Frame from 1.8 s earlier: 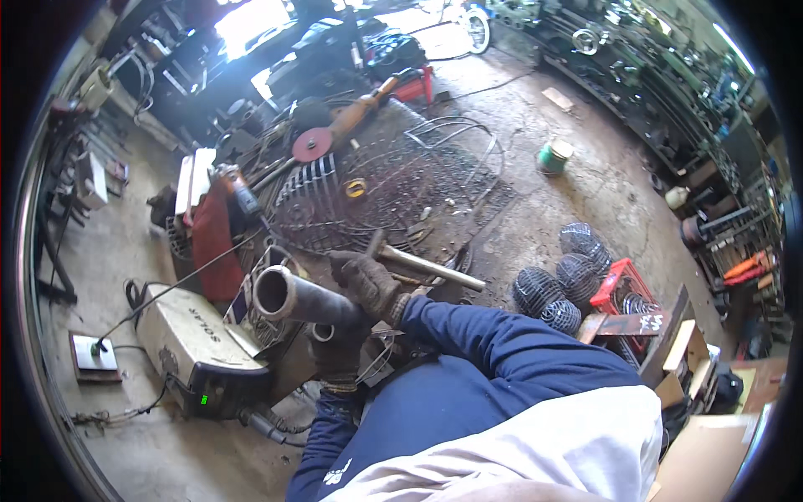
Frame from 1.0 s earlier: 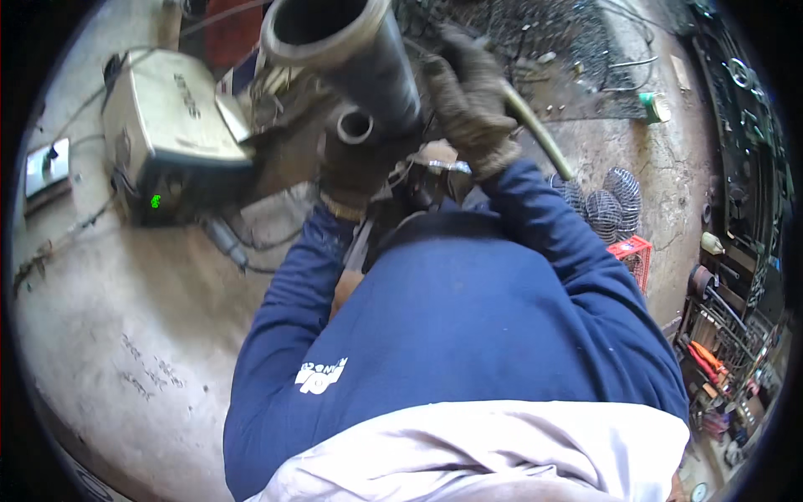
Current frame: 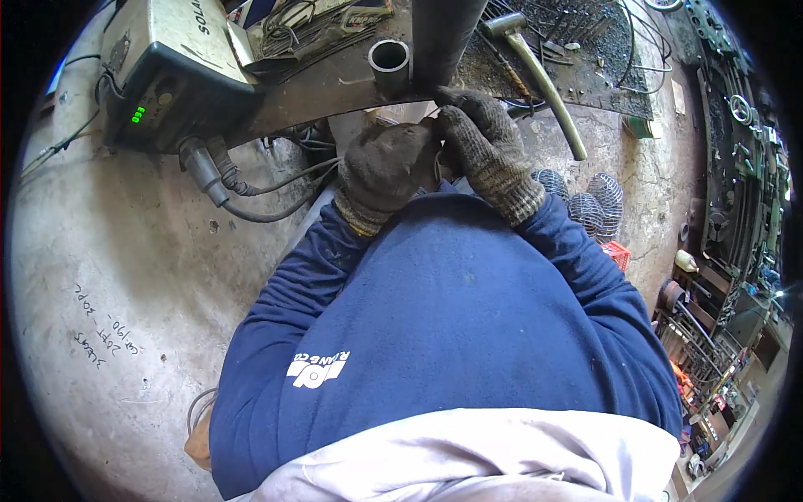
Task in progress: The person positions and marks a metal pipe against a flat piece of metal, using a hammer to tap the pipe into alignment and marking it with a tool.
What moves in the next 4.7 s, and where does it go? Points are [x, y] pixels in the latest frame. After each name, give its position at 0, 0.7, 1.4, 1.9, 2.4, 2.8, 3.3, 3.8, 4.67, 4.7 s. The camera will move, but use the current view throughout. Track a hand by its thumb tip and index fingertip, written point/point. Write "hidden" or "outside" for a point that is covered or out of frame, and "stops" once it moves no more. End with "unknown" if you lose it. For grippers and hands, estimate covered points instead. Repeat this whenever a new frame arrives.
curved metal wire piece: [434, 113] [428, 123] [443, 95] [443, 93] [443, 95] [446, 93] hidden hidden [448, 89] [448, 89]
left hand: [437, 146]/[434, 129] [417, 118]/[429, 116] [423, 93]/[425, 85] [428, 92]/[434, 89] [429, 99]/[424, 94] [434, 105]/[388, 59] [442, 100]/[400, 60] [452, 99]/[421, 62] [448, 101]/[413, 69] [449, 101]/[413, 69]
right hand: [450, 110]/[441, 91] [461, 109]/[452, 107] [458, 79]/[455, 83] [461, 89]/[454, 77] [460, 82]/[454, 77] [464, 67]/[456, 73] [456, 3]/outside outside [458, 58]/[454, 60] [458, 58]/[454, 61]

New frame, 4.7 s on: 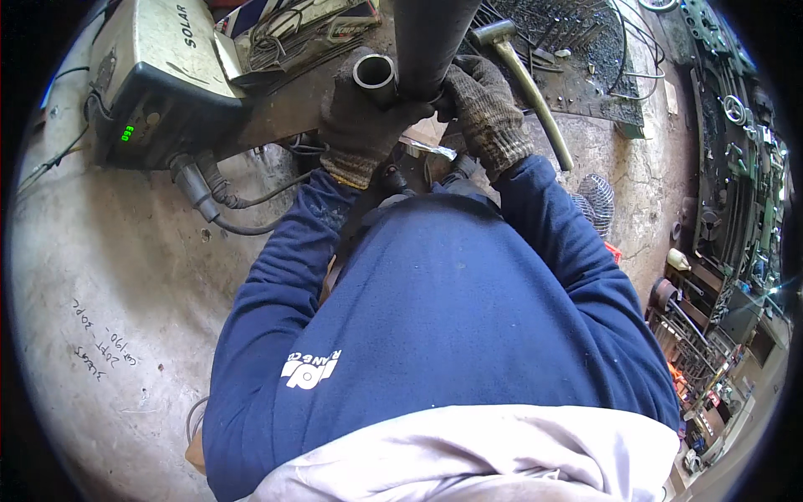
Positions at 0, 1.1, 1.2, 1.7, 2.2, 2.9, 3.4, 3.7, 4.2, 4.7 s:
curved metal wire piece: [434, 99] hidden hidden [433, 99] [417, 128] [412, 131] [426, 107] stops
left hand: [434, 113]/[398, 80] [431, 115]/[386, 81] [432, 113]/[386, 78] [433, 107]/[388, 66] [427, 166]/[423, 142] [400, 128]/[404, 120] [415, 109]/[412, 94] [419, 113]/[412, 91] [409, 107]/[410, 96] [411, 113]/[402, 103]
right hand: [444, 68]/[441, 69] [420, 13]/outside [420, 14]/outside [446, 65]/[439, 65] [426, 118]/[428, 104] [438, 115]/[435, 109] [442, 81]/[440, 78] stops

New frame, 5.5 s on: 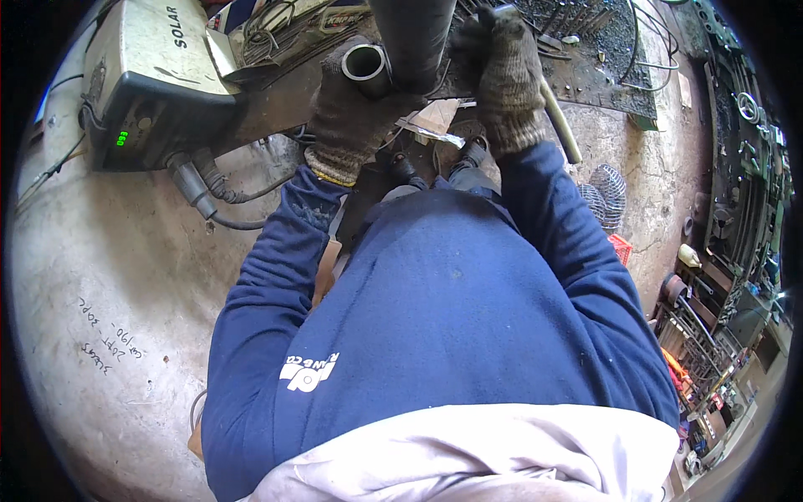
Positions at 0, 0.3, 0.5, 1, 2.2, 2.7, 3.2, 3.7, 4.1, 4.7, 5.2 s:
metal hammer: [547, 95] [547, 95] [547, 95] [547, 95] [547, 95] [547, 95] [547, 95] [529, 64] [558, 102] [520, 133] [495, 127]
left hand: [417, 98]/[389, 68] [423, 96]/[383, 59] [427, 104]/[382, 60] [437, 101]/[396, 64] [436, 105]/[386, 63] [430, 99]/[385, 63] [431, 89]/[389, 61] [429, 97]/[395, 60] [426, 98]/[377, 56] [431, 92]/[393, 61] [429, 95]/[387, 58]
right hand: [483, 28]/[473, 22] [428, 1]/outside outside outside [447, 76]/[439, 65] [407, 0]/outside outside [525, 79]/[541, 70] [551, 87]/[530, 88] [502, 111]/[497, 100] [484, 123]/[482, 116]

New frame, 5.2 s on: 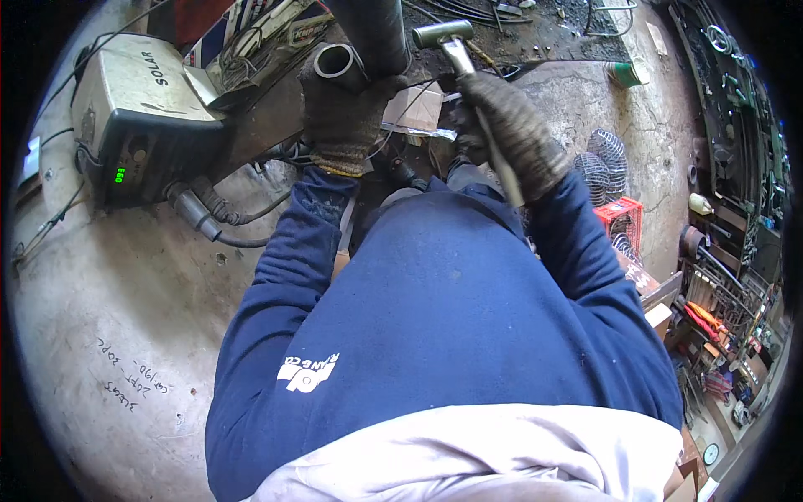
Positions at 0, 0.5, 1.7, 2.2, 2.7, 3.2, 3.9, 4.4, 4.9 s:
metal hammer: [474, 100] [502, 89] [504, 43] stops
curved metal wire piece: [404, 70] [406, 71] [401, 86] [412, 132] [404, 126] [409, 125] [403, 102] [393, 86] [397, 81]
left hand: [404, 86]/[357, 60] [405, 84]/[346, 56] [402, 89]/[344, 68] [384, 120]/[395, 110] [390, 121]/[402, 106] [396, 123]/[388, 107] [383, 100]/[392, 87] [391, 103]/[370, 90] [400, 91]/[339, 54]
right hand: [463, 100]/[460, 94] [491, 74]/[478, 83] [408, 52]/[403, 57] [442, 86]/[428, 72] [471, 95]/[459, 82] [434, 104]/[422, 102] [416, 66]/[415, 65] [407, 54]/[403, 59] [406, 47]/[395, 48]

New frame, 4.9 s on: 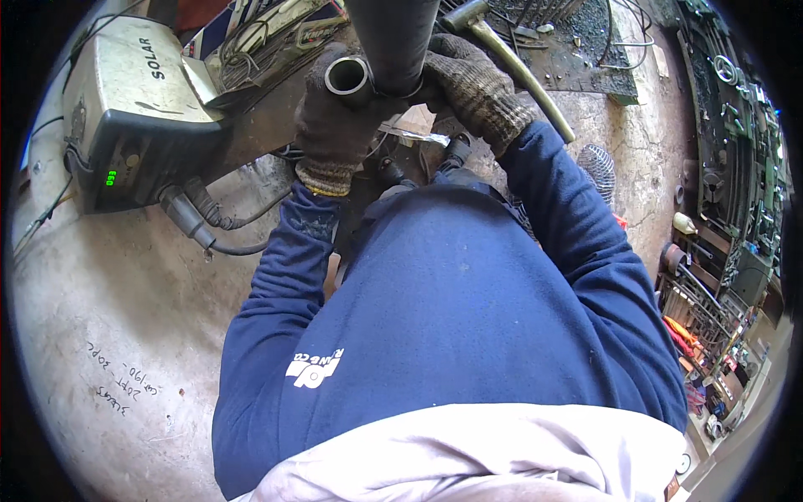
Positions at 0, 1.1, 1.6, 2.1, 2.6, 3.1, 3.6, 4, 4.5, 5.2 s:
metal hammer: [514, 63] [497, 132] [455, 153] [483, 155] [474, 134] [500, 126] [479, 149] [473, 152] [468, 152] [484, 135]
left hand: [407, 106]/[348, 61] [393, 98]/[365, 69] [391, 94]/[360, 67] [398, 97]/[366, 66] [395, 100]/[362, 68] [402, 97]/[374, 66] unknown
right hand: [418, 61]/[405, 59] [489, 104]/[472, 113] [448, 121]/[439, 131] [465, 124]/[460, 125] [457, 112]/[451, 114] [498, 93]/[477, 103] [465, 123]/[454, 133] [471, 121]/[459, 127] [460, 122]/[448, 130] [475, 107]/[462, 114]

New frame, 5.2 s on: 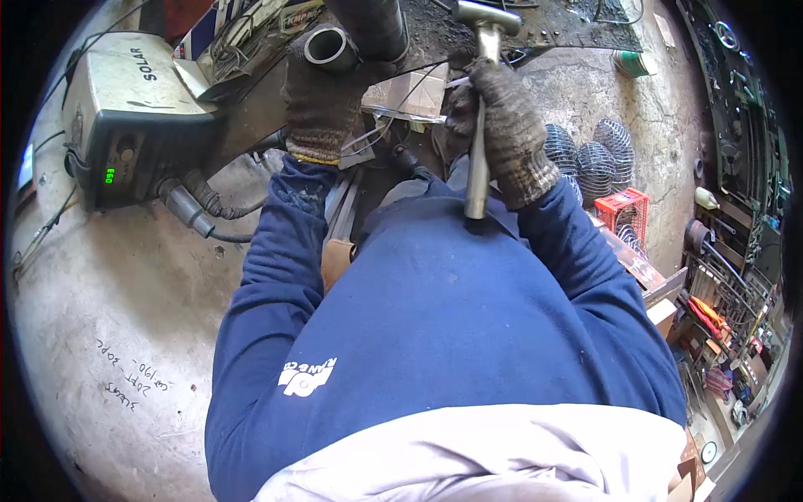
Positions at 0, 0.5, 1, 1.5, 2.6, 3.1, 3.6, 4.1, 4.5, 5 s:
metal hammer: [483, 95] [500, 82] [465, 92] [491, 75] [500, 21] [500, 21] [500, 21] [492, 20] [530, 41] [476, 108]
left hand: [390, 64]/[362, 37] [385, 69]/[359, 42] [391, 66]/[367, 41] [389, 66]/[360, 42] [391, 66]/[342, 38] [390, 65]/[341, 39] [386, 68]/[351, 43] [398, 69]/[351, 37] [394, 66]/[357, 40] [388, 67]/[362, 42]
right hand: [470, 67]/[459, 78] [487, 49]/[472, 57] [467, 49]/[458, 64] [475, 51]/[463, 55] [415, 31]/[407, 17] [419, 58]/[398, 48] [424, 61]/[406, 37] [476, 17]/outside [496, 6]/[499, 4] [466, 49]/[440, 59]

